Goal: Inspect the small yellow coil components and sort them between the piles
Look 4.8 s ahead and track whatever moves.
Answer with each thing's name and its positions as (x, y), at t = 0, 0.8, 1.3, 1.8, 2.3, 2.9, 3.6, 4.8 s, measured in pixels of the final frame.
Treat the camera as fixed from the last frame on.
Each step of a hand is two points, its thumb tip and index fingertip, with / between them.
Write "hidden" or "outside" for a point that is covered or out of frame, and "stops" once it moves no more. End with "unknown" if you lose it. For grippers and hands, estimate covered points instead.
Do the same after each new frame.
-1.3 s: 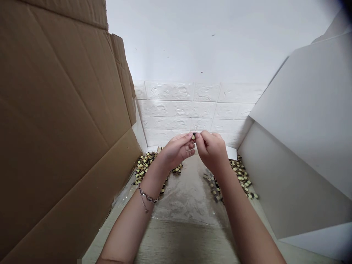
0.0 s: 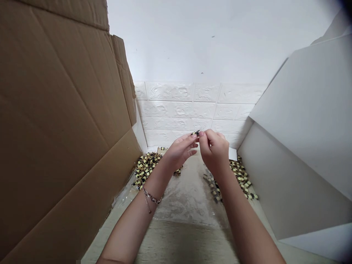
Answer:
small yellow coil component: (196, 134) (191, 133) (193, 135) (190, 138) (191, 141) (192, 138) stops
left hand: (196, 135)/(200, 137) (194, 133)/(192, 141) (195, 136)/(189, 144) (193, 138)/(183, 145) (193, 141)/(186, 147) (192, 138)/(188, 145) stops
right hand: (202, 134)/(203, 145) (198, 140)/(200, 148) (197, 142)/(203, 150) (196, 140)/(197, 146) (199, 140)/(200, 148) (200, 141)/(203, 148) (195, 142)/(197, 150) (196, 142)/(199, 150)

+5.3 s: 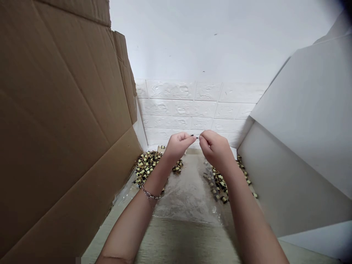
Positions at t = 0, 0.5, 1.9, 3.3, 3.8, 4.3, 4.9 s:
left hand: (197, 137)/(189, 144) (196, 138)/(191, 146) (196, 135)/(191, 144) (194, 130)/(197, 133) (194, 132)/(196, 131) (197, 134)/(198, 133) (197, 134)/(198, 133)
right hand: (202, 139)/(202, 146) (201, 139)/(201, 146) (197, 141)/(201, 149) (209, 133)/(204, 125) (211, 132)/(210, 128) (206, 134)/(202, 133) (202, 135)/(201, 135)

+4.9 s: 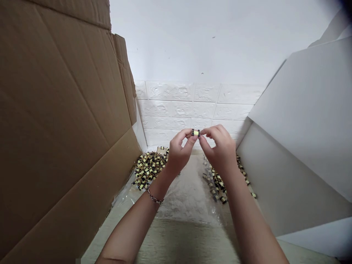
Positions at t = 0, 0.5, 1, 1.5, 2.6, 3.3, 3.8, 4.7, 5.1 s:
small yellow coil component: (196, 133) (193, 131) (191, 131) (192, 131) (197, 137) (202, 138) (196, 135) stops
left hand: (196, 135)/(198, 134) (194, 133)/(195, 132) (191, 134)/(191, 131) (192, 134)/(193, 131) (195, 141)/(194, 140) (202, 139)/(200, 146) (195, 133)/(199, 141) (196, 136)/(197, 144) (196, 136)/(194, 144)
right hand: (201, 136)/(200, 136) (197, 139)/(194, 144) (202, 139)/(201, 146) (203, 139)/(202, 146) (204, 141)/(205, 151) (209, 138)/(209, 147) (206, 140)/(209, 149) (201, 143)/(203, 149) (198, 143)/(200, 149)

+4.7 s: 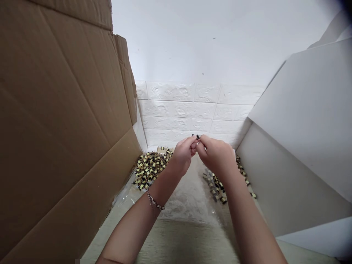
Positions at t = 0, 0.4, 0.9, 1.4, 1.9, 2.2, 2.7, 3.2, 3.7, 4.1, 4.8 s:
left hand: (196, 136)/(197, 144) (196, 136)/(195, 144) (195, 134)/(198, 135) (196, 138)/(199, 136) (198, 136)/(201, 135) (197, 137)/(200, 135) (197, 140)/(201, 138) (200, 142)/(203, 139) (203, 138)/(205, 143) (200, 138)/(205, 142) (199, 138)/(205, 142)
right hand: (201, 143)/(203, 149) (198, 143)/(200, 149) (201, 141)/(202, 149) (206, 141)/(208, 149) (206, 140)/(206, 148) (206, 140)/(207, 149) (206, 140)/(206, 149) (208, 139)/(208, 148) (210, 139)/(209, 148) (207, 141)/(211, 149) (205, 143)/(210, 152)

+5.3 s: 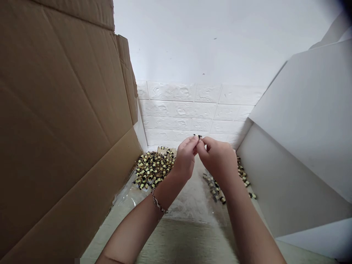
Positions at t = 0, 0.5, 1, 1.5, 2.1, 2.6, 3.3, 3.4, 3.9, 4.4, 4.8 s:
left hand: (200, 137)/(200, 143) (197, 138)/(198, 146) (197, 136)/(197, 144) (200, 136)/(203, 140) (203, 140)/(207, 137) (201, 139)/(205, 136) (205, 144)/(204, 139) (205, 144)/(203, 138) (204, 144)/(203, 132) (203, 145)/(205, 135) (203, 145)/(203, 136)
right hand: (202, 143)/(204, 152) (202, 144)/(202, 153) (204, 141)/(202, 153) (201, 141)/(203, 150) (205, 144)/(210, 155) (203, 143)/(210, 153) (208, 142)/(214, 150) (209, 142)/(214, 150) (208, 142)/(213, 149) stops

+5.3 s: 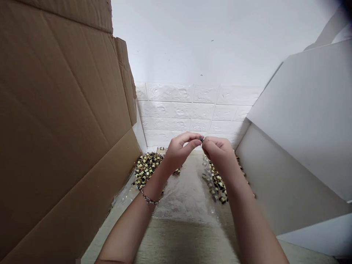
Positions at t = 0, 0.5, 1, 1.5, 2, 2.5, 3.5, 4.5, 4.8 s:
left hand: (201, 141)/(204, 139) (201, 138)/(208, 143) (203, 141)/(207, 142) (197, 136)/(206, 143) (196, 136)/(203, 145) (199, 138)/(206, 144) (210, 150)/(210, 140) (208, 151)/(207, 142) (207, 147)/(205, 140)
right hand: (205, 145)/(212, 154) (205, 145)/(214, 155) (203, 143)/(202, 137) (202, 143)/(204, 149) (202, 143)/(201, 142) (205, 143)/(200, 143) (213, 132)/(215, 145) (210, 137)/(220, 150) (210, 135)/(218, 149)

